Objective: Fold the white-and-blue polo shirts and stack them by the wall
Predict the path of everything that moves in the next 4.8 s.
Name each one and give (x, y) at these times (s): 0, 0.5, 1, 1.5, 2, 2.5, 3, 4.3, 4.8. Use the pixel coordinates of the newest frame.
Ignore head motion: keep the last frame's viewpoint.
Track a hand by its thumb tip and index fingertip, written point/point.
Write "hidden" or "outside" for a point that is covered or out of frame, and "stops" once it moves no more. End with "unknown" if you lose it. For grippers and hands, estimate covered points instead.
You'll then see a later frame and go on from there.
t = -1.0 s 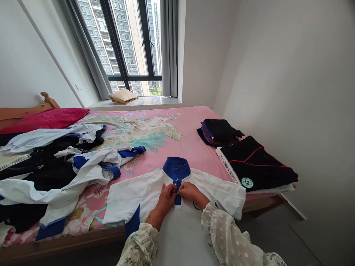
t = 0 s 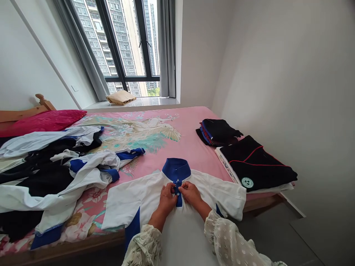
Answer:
left hand: (175, 196)/(175, 187) (175, 187)/(175, 186) (175, 186)/(176, 183) (176, 186)/(175, 187) (176, 184)/(176, 186) (178, 185)/(175, 188) (177, 186)/(174, 185) (178, 189)/(175, 187) (174, 183)/(174, 183)
right hand: (179, 187)/(181, 190) (180, 187)/(180, 189) (181, 186)/(180, 188) (182, 186)/(179, 186) (181, 188)/(180, 185) (182, 186)/(181, 187) (181, 189)/(180, 189) (177, 187)/(180, 188) (185, 180)/(185, 184)

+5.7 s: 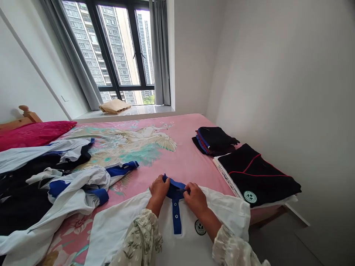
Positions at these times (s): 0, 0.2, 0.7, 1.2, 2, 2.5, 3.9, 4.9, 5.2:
white polo shirt with blue collar and side panels: (177, 235) (176, 238) (176, 246) (176, 253) (177, 252) (177, 254) (180, 250) (175, 252) (176, 251)
left hand: (170, 178)/(167, 178) (162, 189)/(164, 188) (160, 198)/(164, 199) (171, 220)/(176, 208) (165, 201)/(169, 197) (165, 193)/(166, 195) (182, 213)/(181, 213) (162, 209)/(158, 206) (154, 210)/(156, 208)
right hand: (188, 192)/(186, 191) (194, 194)/(192, 191) (193, 200)/(193, 202) (189, 198)/(186, 203) (190, 216)/(190, 216) (193, 217)/(193, 212) (186, 184)/(187, 187) (164, 204)/(158, 202) (173, 188)/(167, 187)

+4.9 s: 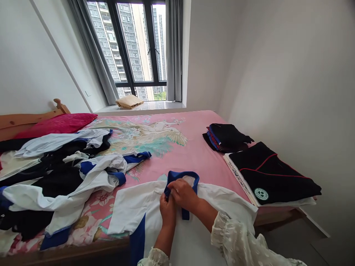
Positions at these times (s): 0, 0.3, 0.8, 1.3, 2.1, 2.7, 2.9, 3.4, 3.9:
white polo shirt with blue collar and side panels: (183, 231) (183, 230) (184, 232) (184, 232) (183, 225) (183, 226) (182, 226) (183, 222) (184, 220)
left hand: (172, 193)/(169, 190) (166, 193)/(167, 191) (168, 199)/(165, 197) (173, 200)/(167, 192) (165, 176)/(164, 168) (142, 189)/(143, 190) (147, 189)/(150, 183) (156, 180)/(155, 183) (156, 173)/(154, 177)
right hand: (175, 189)/(169, 186) (183, 177)/(177, 175) (186, 169)/(184, 169) (186, 167)/(184, 167) (204, 167)/(201, 164) (220, 180)/(218, 181) (211, 182)/(208, 178) (209, 177)/(208, 179) (212, 172)/(214, 175)

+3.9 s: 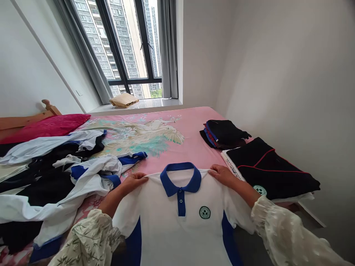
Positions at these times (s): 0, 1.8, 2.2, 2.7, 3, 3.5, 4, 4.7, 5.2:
white polo shirt with blue collar and side panels: (181, 223) (182, 190) (182, 190) (180, 191) (184, 197) (187, 203) (183, 201) (189, 202) (185, 197)
right hand: (209, 172)/(211, 175) (254, 203)/(254, 198) (230, 223)/(233, 225) (231, 223)/(232, 220) (259, 240)/(256, 240) (267, 252)/(267, 250) (222, 213)/(218, 205) outside/(125, 249) (145, 250)/(142, 241)

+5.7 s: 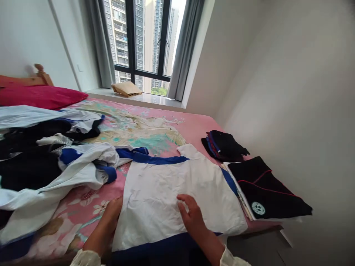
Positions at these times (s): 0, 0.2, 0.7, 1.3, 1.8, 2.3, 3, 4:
white polo shirt with blue collar and side panels: (175, 199) (173, 198) (172, 201) (173, 190) (179, 195) (182, 197) (173, 207) (216, 238)
left hand: (137, 193)/(136, 196) (130, 193)/(128, 194) (126, 196)/(124, 198) (120, 201)/(119, 208) (120, 202)/(121, 207) (118, 203)/(121, 206) (120, 203)/(121, 207) outside
right hand: (183, 204)/(179, 198) (221, 180)/(220, 176) (179, 169)/(176, 171) (134, 160)/(134, 157) (151, 187)/(145, 187) (144, 192)/(137, 191) (169, 172)/(164, 171) (336, 120)/(334, 111)

